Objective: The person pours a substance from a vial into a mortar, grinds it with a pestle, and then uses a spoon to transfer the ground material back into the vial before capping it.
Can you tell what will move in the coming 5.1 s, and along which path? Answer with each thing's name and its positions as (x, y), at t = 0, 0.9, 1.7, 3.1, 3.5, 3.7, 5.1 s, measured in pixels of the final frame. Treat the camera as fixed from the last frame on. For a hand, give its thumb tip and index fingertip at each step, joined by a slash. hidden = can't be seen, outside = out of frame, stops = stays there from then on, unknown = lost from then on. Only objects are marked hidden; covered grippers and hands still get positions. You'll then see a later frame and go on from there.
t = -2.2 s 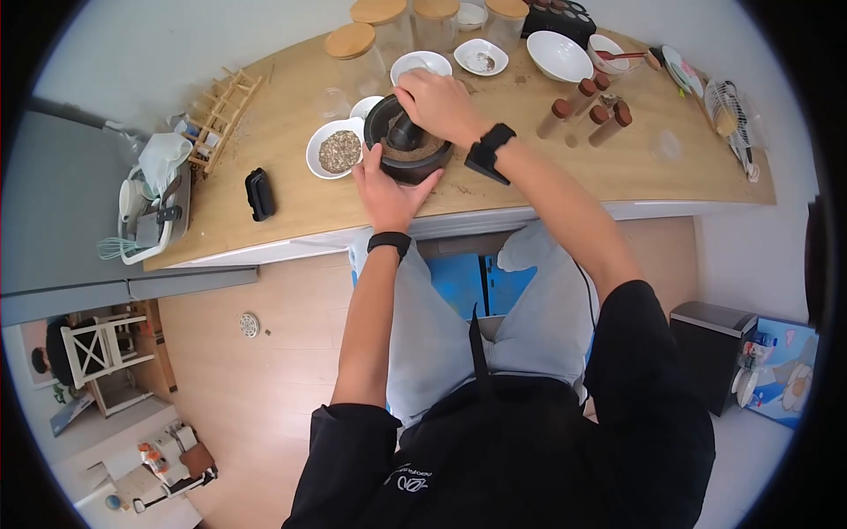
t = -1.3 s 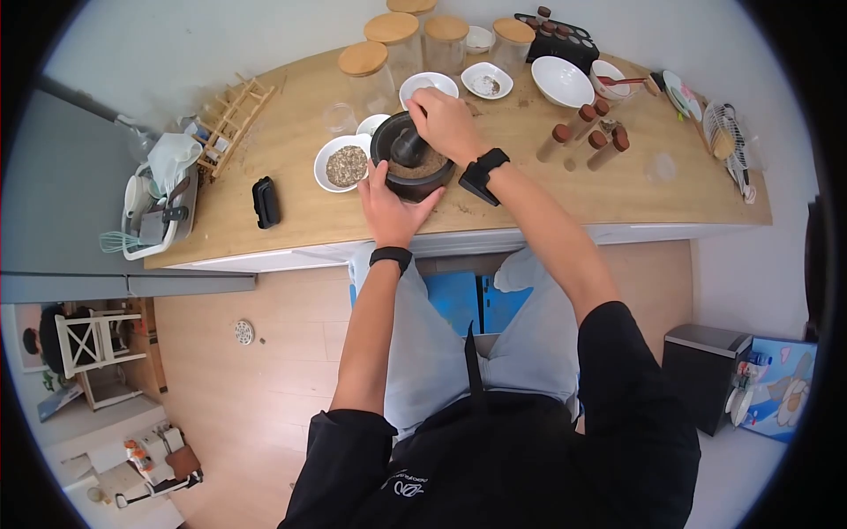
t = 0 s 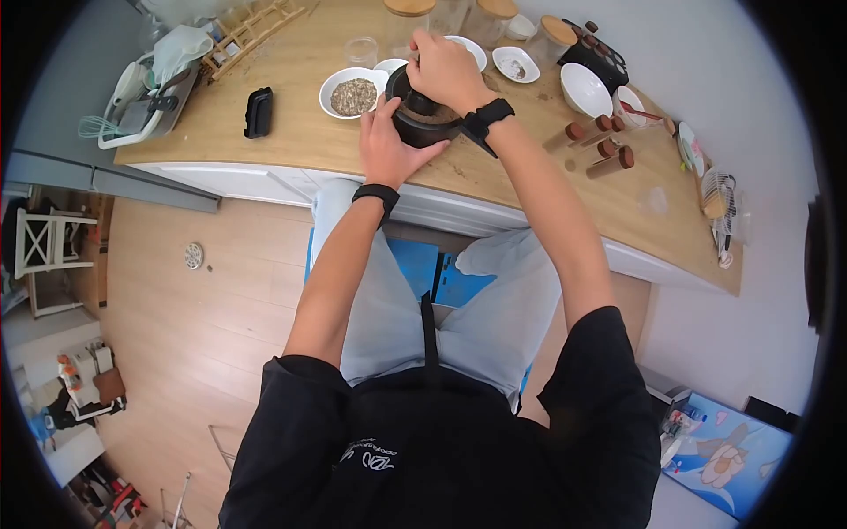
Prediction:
black stone pestle: (422, 98) (447, 104) (444, 94) (452, 103) (456, 98) stops
left hand: (443, 141)/(397, 97) (449, 150)/(413, 89) stops
right hand: (404, 59)/(416, 51) (453, 86)/(465, 93) (465, 74)/(471, 79) (458, 84)/(466, 86) (473, 74)/(479, 79) (476, 77)/(481, 80) (471, 66)/(472, 68)

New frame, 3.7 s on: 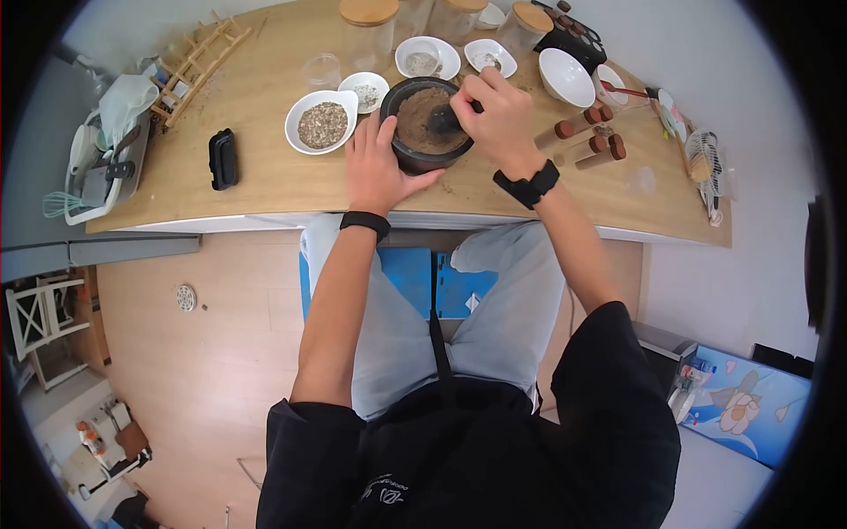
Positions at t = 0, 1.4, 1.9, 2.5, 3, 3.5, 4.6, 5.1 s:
black stone pestle: (447, 118) (439, 110) (430, 120) (444, 112) (432, 116) stops
right hand: (460, 93)/(467, 97) (451, 77)/(452, 79) (444, 80)/(452, 85) (451, 75)/(458, 79) (430, 76)/(441, 77) (436, 82)/(443, 85) (450, 79)/(457, 84) (439, 86)/(445, 89)

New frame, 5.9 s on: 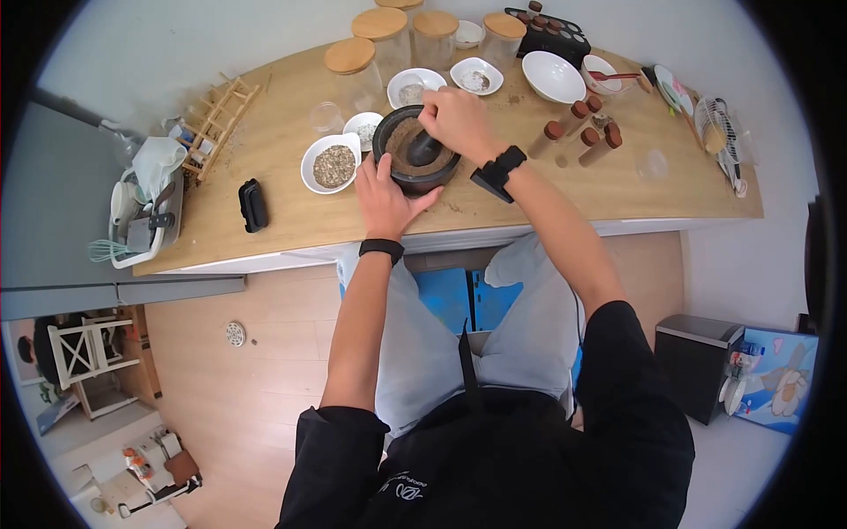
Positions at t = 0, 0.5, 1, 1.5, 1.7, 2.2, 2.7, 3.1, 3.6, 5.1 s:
right hand: (426, 108)/(435, 111) (425, 109)/(433, 110) (425, 106)/(432, 108) (422, 110)/(430, 112) (424, 102)/(432, 105) (419, 101)/(428, 104) stops

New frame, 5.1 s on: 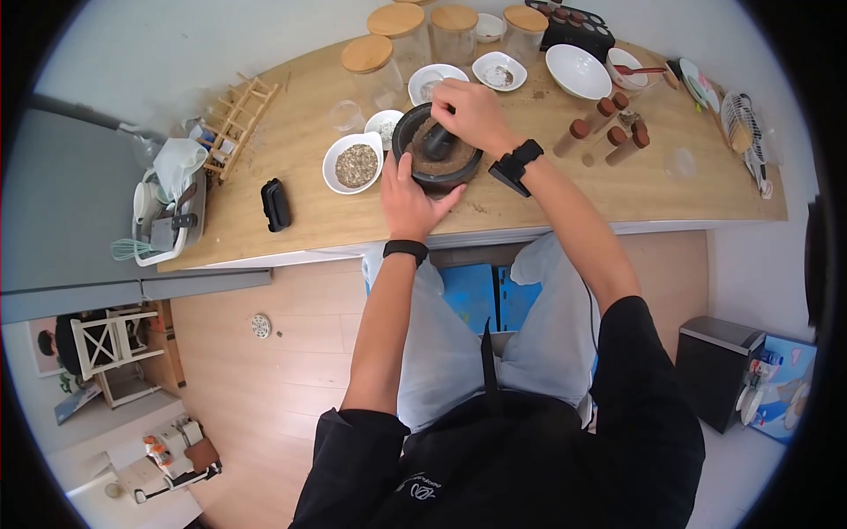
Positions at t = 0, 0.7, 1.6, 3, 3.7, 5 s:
black stone pestle: (439, 138) (437, 138) (428, 147) (437, 135) (440, 157) (448, 144)
right hand: (437, 105)/(443, 106) (435, 102)/(445, 104) (401, 115)/(417, 109) (445, 99)/(453, 103) (443, 141)/(448, 140) (445, 114)/(453, 114)

